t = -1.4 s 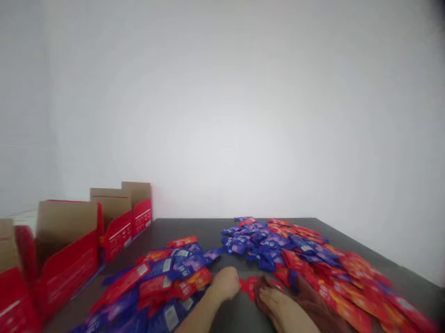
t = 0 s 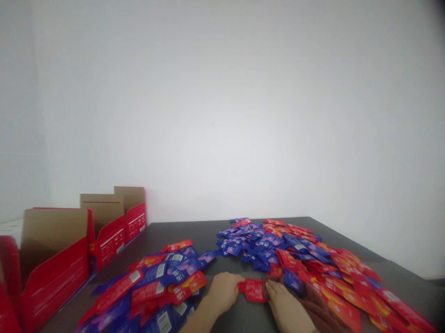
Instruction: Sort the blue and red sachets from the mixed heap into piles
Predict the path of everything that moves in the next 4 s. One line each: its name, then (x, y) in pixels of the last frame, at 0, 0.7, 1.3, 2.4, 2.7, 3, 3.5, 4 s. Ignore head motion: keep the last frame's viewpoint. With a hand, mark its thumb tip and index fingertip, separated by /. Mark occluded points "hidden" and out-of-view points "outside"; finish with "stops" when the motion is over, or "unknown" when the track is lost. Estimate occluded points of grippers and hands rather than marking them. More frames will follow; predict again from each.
brown cloth: (316, 309) (316, 310) (319, 309) (318, 308) (318, 308) (337, 316) (342, 323) (346, 330)
red sachet: (254, 290) (262, 294) (224, 261) hidden hidden hidden hidden hidden
bunch of blue sachets: (232, 246) (232, 246) (232, 246) (238, 243) (250, 258) (266, 274) (270, 279) (258, 266)
left hand: (237, 289)/(245, 287) (258, 304)/(255, 278) (211, 257)/(210, 262) (239, 235)/(231, 230) (253, 249)/(247, 240) (270, 269)/(261, 253) (264, 289)/(263, 274) (250, 287)/(255, 285)

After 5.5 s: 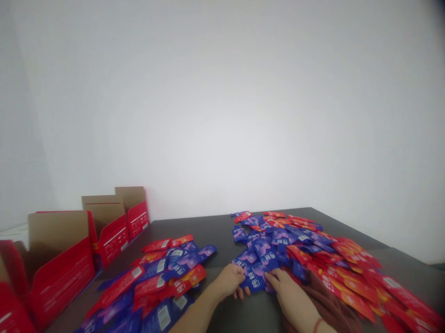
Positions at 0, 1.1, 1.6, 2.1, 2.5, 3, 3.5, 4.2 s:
brown cloth: (321, 302) (314, 302) (301, 293) (300, 291) (297, 292) (296, 290) (300, 297) (318, 302)
blue sachet: (254, 281) (254, 290) (246, 285) (244, 280) (244, 281) (244, 281) (264, 277) (263, 287)
left hand: (250, 279)/(246, 284) (246, 294)/(250, 291) (247, 286)/(247, 284) (245, 281)/(245, 280) (246, 282)/(249, 281) (248, 283)/(250, 281) (244, 272)/(248, 268) (246, 294)/(252, 278)
right hand: (284, 290)/(265, 273) (265, 296)/(253, 285) (256, 291)/(244, 284) (247, 293)/(246, 281) (253, 301)/(250, 287) (248, 293)/(245, 281) (281, 263)/(278, 259) (285, 288)/(271, 280)

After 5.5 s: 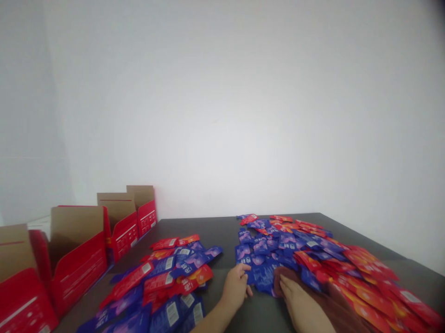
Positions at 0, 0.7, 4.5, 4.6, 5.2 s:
brown cloth: (321, 302) (310, 291) (302, 287) (311, 291) (307, 290)
blue sachet: (264, 279) (202, 243) (204, 239) stops
blue sachet: hidden (257, 277) (260, 296) (268, 296) (265, 302)
left hand: (248, 275)/(250, 269) (201, 235)/(204, 230) (264, 287)/(265, 289) (265, 291)/(267, 290) (268, 294)/(266, 290)
right hand: (273, 300)/(266, 289) (280, 294)/(268, 280) (272, 300)/(261, 284) (275, 291)/(267, 280) (272, 294)/(262, 283)

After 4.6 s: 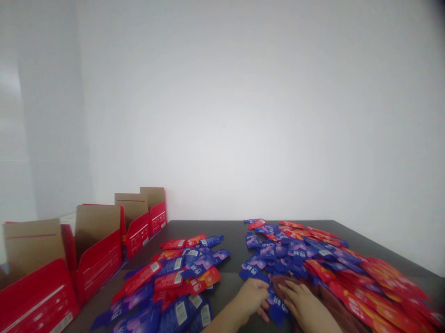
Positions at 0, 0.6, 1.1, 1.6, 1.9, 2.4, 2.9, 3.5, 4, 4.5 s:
brown cloth: (323, 303) (318, 302) (315, 300) (314, 302) (322, 303) (315, 303) (326, 306) (319, 304) (335, 314) (336, 311)
blue sachet: (277, 305) (273, 310) (269, 306) (264, 304) (269, 305) (264, 311) (276, 301) (265, 299) (269, 289) hidden
left hand: (273, 299)/(275, 298) (276, 302)/(274, 298) (269, 291)/(273, 291) (268, 290)/(270, 292) (269, 296)/(268, 294) (264, 290)/(264, 290) (270, 308)/(273, 304) (263, 288)/(263, 298) (261, 278)/(260, 286) unknown
right hand: (284, 300)/(275, 289) (281, 302)/(270, 290) (280, 308)/(267, 295) (282, 315)/(266, 300) (287, 306)/(272, 290) (282, 311)/(266, 294) (290, 303)/(274, 285) (285, 313)/(265, 285) (293, 303)/(274, 285) (301, 305)/(281, 286)

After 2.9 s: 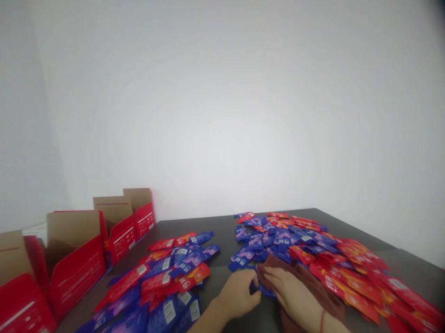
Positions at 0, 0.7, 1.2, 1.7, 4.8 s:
brown cloth: (306, 287) (300, 285) (314, 293) (315, 290) (306, 293)
blue sachet: (263, 288) (253, 287) (257, 277) hidden hidden
left hand: (257, 295)/(260, 291) (252, 277)/(251, 286) (249, 269)/(248, 276) unknown
right hand: (275, 287)/(261, 273) (271, 297)/(253, 274) (278, 288)/(261, 273) (286, 288)/(269, 274) (267, 310)/(247, 288)

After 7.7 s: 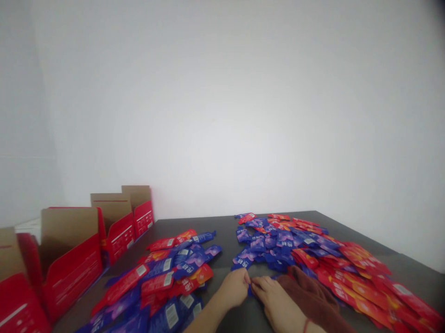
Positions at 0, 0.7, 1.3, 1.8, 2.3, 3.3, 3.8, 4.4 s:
brown cloth: (306, 296) (310, 303) (308, 300) (302, 294) (303, 295) (304, 297) (317, 300) (323, 302)
blue sachet: (252, 290) (268, 287) (267, 283) (263, 281) (255, 289) (255, 284) (221, 256) (198, 253)
left hand: (242, 286)/(249, 287) (242, 286)/(250, 282) (242, 287)/(251, 284) (243, 285)/(250, 281) (242, 284)/(249, 280) (241, 282)/(249, 280) (205, 246)/(212, 251) (191, 249)/(192, 247)
right hand: (267, 305)/(248, 290) (275, 314)/(257, 300) (279, 307)/(261, 294) (265, 300)/(248, 289) unknown

